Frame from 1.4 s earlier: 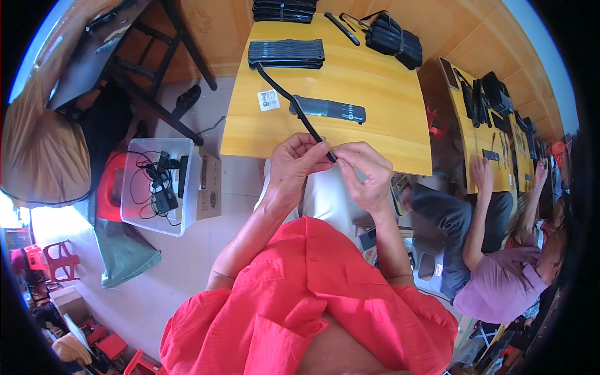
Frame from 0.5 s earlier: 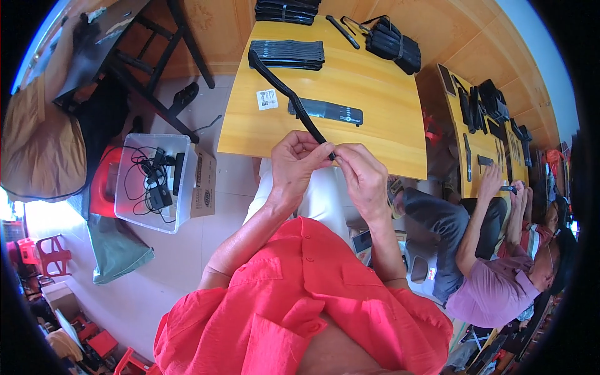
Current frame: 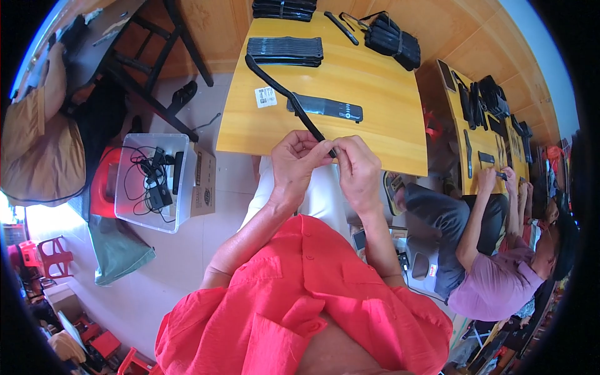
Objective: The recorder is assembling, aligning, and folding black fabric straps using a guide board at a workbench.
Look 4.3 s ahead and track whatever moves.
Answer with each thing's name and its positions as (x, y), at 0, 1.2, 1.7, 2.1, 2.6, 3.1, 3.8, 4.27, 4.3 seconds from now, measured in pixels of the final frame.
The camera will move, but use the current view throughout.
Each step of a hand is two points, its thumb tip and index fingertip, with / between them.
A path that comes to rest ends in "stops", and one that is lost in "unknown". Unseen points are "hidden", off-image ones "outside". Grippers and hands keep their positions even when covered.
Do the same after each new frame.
black fabric strap stack: (292, 97) (296, 97) (314, 94) (313, 91) (293, 88) (296, 90) (309, 91) (317, 104) (317, 104)
left hand: (328, 142)/(319, 137) (330, 146)/(318, 140) (327, 149)/(317, 134) (322, 148)/(316, 133) (319, 142)/(316, 134) (319, 142)/(324, 138) (329, 148)/(334, 143) (316, 165)/(310, 172) (315, 164)/(310, 172)
right hand: (338, 151)/(337, 144) (338, 155)/(334, 149) (332, 152)/(329, 150) (326, 151)/(325, 148) (326, 143)/(325, 142) (325, 151)/(326, 145) (336, 155)/(339, 152) (321, 166)/(320, 165) (320, 166)/(318, 166)

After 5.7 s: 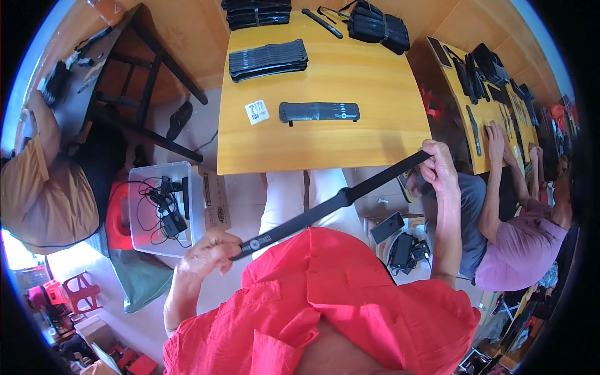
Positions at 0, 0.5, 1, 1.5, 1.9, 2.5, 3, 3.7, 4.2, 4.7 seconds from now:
black fabric strap stack: (292, 226) (254, 195) (234, 140) (239, 130) stops
black fabric strap: (389, 173) (437, 114) (382, 176) (368, 189) (332, 162) (320, 129) (319, 124) stops
left hand: (234, 246)/(225, 262) (208, 228)/(205, 248) (235, 166)/(240, 179) (275, 169)/(266, 148) (304, 173)/(306, 173) (280, 128)/(281, 126) (279, 124)/(279, 122) stops
right hand: (426, 143)/(432, 157) (446, 125)/(449, 140) (423, 158)/(424, 167) (369, 180)/(363, 176) (367, 149)/(365, 141) (359, 124)/(359, 120) stops

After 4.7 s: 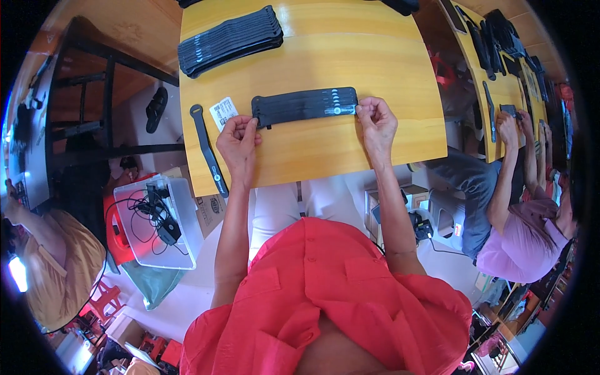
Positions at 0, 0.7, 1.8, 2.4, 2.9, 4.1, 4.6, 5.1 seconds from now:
left hand: (254, 120)/(253, 119) (255, 118)/(253, 119) (256, 119)/(253, 119) (255, 119)/(253, 119) (255, 120)/(252, 119) (306, 122)/(282, 89) (299, 117)/(267, 88) (209, 221)/(206, 211)
right hand: (358, 106)/(360, 103) (358, 105)/(360, 103) (358, 105)/(361, 104) (358, 105)/(360, 105) (358, 105)/(360, 105) (299, 119)/(304, 89) (350, 105)/(364, 85) (238, 188)/(225, 168)

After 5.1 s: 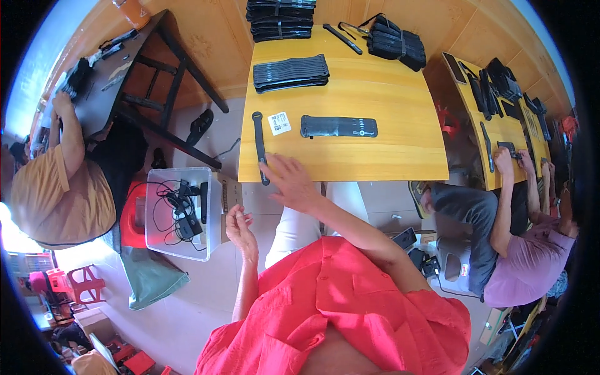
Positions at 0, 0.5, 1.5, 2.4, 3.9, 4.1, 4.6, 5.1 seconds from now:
black fabric strap stack: (260, 146) (284, 164) (297, 138) (305, 127) (312, 129) (319, 135) (321, 149) (343, 159)
left hand: (240, 211)/(239, 203) (279, 185)/(293, 181) (334, 178)/(335, 173) (346, 173)/(344, 168) (349, 175)/(349, 168) (348, 183)/(333, 190) (335, 195)/(322, 204) (333, 198)/(329, 212)
right hand: (276, 185)/(271, 164) (294, 194)/(288, 176) (347, 189)/(344, 183) (357, 181)/(356, 177) (359, 183)/(358, 182) (353, 186)/(352, 185) (339, 194)/(337, 196) (337, 201)/(346, 199)

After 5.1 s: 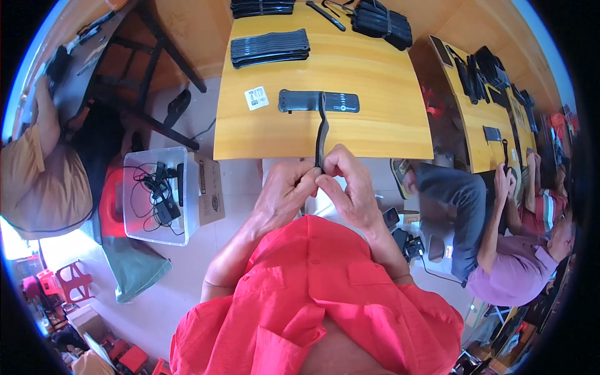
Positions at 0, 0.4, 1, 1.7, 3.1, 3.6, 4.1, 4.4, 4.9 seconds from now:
black fabric strap stack: (324, 129) (319, 167) (221, 133) (240, 122) stops
black fabric strap: hidden (358, 156) (420, 172) (337, 186) (321, 113) stops
left hand: (313, 172)/(309, 187) (283, 192)/(272, 211) (205, 164)/(207, 185) (321, 171)/(317, 140) (280, 112)/(278, 110) stops
right hand: (318, 174)/(328, 172) (385, 147)/(381, 159) (449, 161)/(451, 174) (366, 178)/(362, 168) (362, 113)/(365, 111) stops

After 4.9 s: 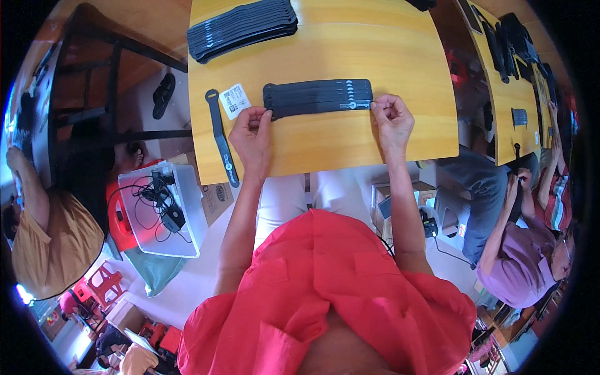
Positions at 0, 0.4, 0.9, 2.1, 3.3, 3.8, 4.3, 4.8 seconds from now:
left hand: (268, 113)/(264, 112) (267, 113)/(264, 112) (267, 113)/(263, 112) (267, 106)/(264, 108) (306, 129)/(293, 95) (308, 126)/(282, 92) (252, 199)/(243, 184) (225, 196)/(236, 187)
right hand: (373, 103)/(376, 101) (372, 103)/(376, 101) (372, 103)/(375, 101) (372, 100)/(374, 98) (321, 121)/(333, 90) (365, 115)/(377, 96) (340, 132)/(343, 116) (243, 180)/(229, 168)

